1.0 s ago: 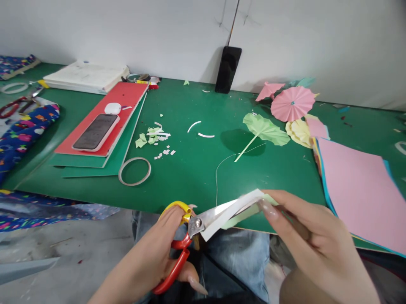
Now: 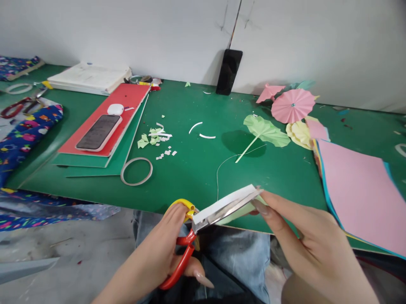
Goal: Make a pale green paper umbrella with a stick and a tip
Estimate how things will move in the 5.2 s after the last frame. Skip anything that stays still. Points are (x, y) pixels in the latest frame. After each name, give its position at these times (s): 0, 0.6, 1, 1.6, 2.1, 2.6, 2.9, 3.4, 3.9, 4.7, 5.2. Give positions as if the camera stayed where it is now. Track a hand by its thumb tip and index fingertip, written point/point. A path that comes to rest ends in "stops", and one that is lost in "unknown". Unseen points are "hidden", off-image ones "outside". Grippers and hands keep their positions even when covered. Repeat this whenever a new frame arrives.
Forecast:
scissors with red and yellow handles: (198, 225) (192, 203) (185, 179) (183, 173) (186, 162) (189, 163) (172, 165) stops
narrow pale green taped paper strip: (225, 202) (212, 173) (204, 149) (201, 147) (220, 130) (209, 138) (218, 129) (218, 124) (222, 134) (225, 136) (228, 138)
wider pale green paper piece: (240, 211) (222, 188) (220, 154) (211, 164) stops
left hand: (201, 257)/(199, 233) (196, 214)/(185, 211) (191, 187)/(181, 188) (189, 179)/(182, 183) (185, 168)/(179, 164) (192, 161)/(185, 162) (209, 113)/(204, 132) (213, 114)/(206, 132) (225, 137)/(214, 142) (222, 143)/(222, 148) (223, 147)/(224, 148)
right hand: (259, 210)/(243, 199) (238, 173)/(226, 177) (225, 137)/(215, 122) (207, 127)/(210, 138) (233, 118)/(231, 133) (223, 123)/(225, 140) (229, 117)/(229, 137) (232, 115)/(229, 137) (225, 128)/(226, 143) (230, 132)/(230, 145) (230, 137)/(231, 149)

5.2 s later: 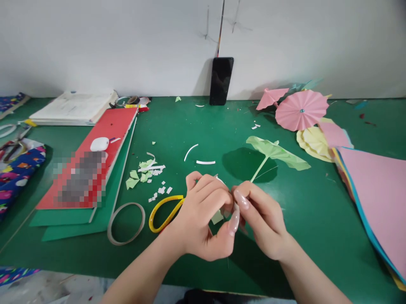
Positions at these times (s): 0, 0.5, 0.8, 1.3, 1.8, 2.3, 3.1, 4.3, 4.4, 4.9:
narrow pale green taped paper strip: (233, 198) (231, 197) (237, 191) (241, 194) (240, 194) (240, 195) (243, 180) (229, 197) (228, 197) (229, 193)
left hand: (228, 215)/(230, 217) (227, 203)/(229, 215) (229, 195)/(232, 209) (228, 198)/(235, 210) (230, 202)/(232, 211) (230, 203)/(234, 213) (225, 192)/(228, 203) (222, 206)/(223, 215) (222, 204)/(221, 214) (226, 190)/(215, 200)
right hand: (236, 199)/(240, 217) (240, 193)/(241, 203) (235, 185)/(236, 181) (235, 186)/(239, 196) (235, 187)/(240, 197) (235, 187)/(240, 197) (252, 184)/(258, 189) (231, 205)/(233, 217) (229, 205)/(235, 216) (228, 198)/(233, 213)

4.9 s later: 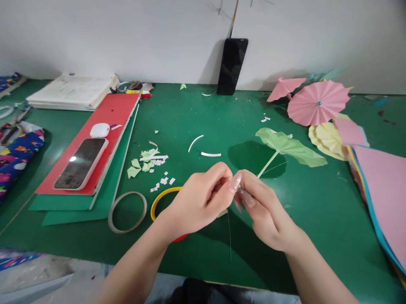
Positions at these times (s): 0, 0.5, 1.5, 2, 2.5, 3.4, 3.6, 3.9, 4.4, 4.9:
narrow pale green taped paper strip: (240, 186) (240, 189) (233, 201) (233, 204) (229, 208) (223, 173) (216, 162) (210, 152) (217, 159) (217, 158)
left hand: (238, 183)/(224, 193) (238, 182)/(222, 200) (238, 190)/(212, 207) (237, 195)/(212, 210) (232, 197)/(209, 214) (221, 185)/(218, 183) unknown
right hand: (239, 191)/(244, 208) (247, 187)/(239, 199) (242, 196)/(235, 203) (240, 201)/(232, 206) (239, 206)/(231, 210) (240, 185)/(235, 186) (242, 180)/(237, 182) (239, 183)/(231, 182) (242, 182)/(229, 179) (245, 183)/(228, 180)

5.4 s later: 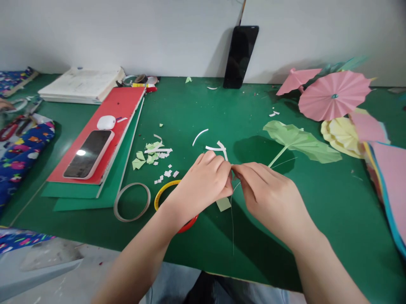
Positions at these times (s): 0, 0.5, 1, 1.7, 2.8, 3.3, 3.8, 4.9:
narrow pale green taped paper strip: (224, 151) (221, 153) (216, 151) (231, 170) (217, 149) (224, 153) (220, 161) (199, 169)
left hand: (224, 172)/(223, 179) (223, 172)/(223, 183) (228, 168)/(223, 179) (226, 176)/(223, 183) (225, 171)/(227, 182) (191, 136)/(191, 130) (217, 146)/(214, 154) (226, 184)/(227, 136)
right hand: (248, 176)/(233, 174) (240, 177)/(229, 171) (240, 180)/(225, 171) (240, 179)/(227, 175) (248, 178)/(227, 171) (249, 170)/(237, 169) (244, 180)/(232, 184) (240, 214)/(227, 206)

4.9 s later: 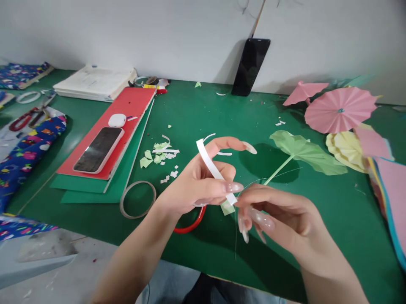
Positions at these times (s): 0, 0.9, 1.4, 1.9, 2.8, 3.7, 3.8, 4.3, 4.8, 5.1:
narrow pale green taped paper strip: (214, 171) (222, 178) (222, 178) (221, 178) (220, 174) (222, 176) (222, 176) (221, 176) (236, 159) (236, 151)
left hand: (240, 187)/(242, 142) (246, 194)/(250, 158) (246, 193)/(249, 154) (247, 194)/(250, 151) (252, 201)/(249, 160) (251, 193)/(251, 160) (251, 192)/(251, 160) (250, 193)/(252, 163) (221, 158)/(212, 167) (233, 183)/(229, 191)
right hand: (252, 216)/(240, 208) (250, 217)/(241, 215) (249, 219)/(242, 214) (251, 215)/(241, 213) (252, 206)/(246, 218) (248, 210)/(240, 208) (248, 210)/(240, 208) (247, 209)/(236, 203) (252, 192)/(244, 190) (257, 185)/(246, 180)

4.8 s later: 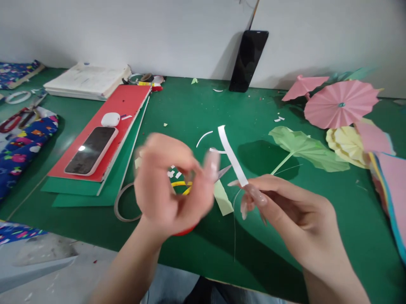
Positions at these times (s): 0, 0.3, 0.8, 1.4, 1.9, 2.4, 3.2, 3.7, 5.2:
narrow pale green taped paper strip: (233, 158) (233, 149) (236, 154) (239, 155) (239, 157) (235, 158) (235, 161) (247, 169) (216, 191)
white tape backing strip: hidden hidden hidden hidden hidden hidden (230, 167) (172, 147) (144, 167)
left hand: (215, 158)/(205, 167) (230, 183)/(226, 192) (232, 182)/(225, 190) (229, 180)/(228, 185) (227, 181)/(228, 186) (225, 180)/(229, 187) (218, 175)/(217, 181) (156, 146)/(158, 154) (212, 213)/(219, 183)
right hand: (250, 193)/(241, 191) (256, 185)/(243, 180) (261, 192)/(242, 192) (258, 187)/(241, 187) (257, 189)/(240, 188) (253, 187)/(238, 187) (254, 180)/(241, 180) (279, 187)/(268, 200) (238, 219)/(228, 218)

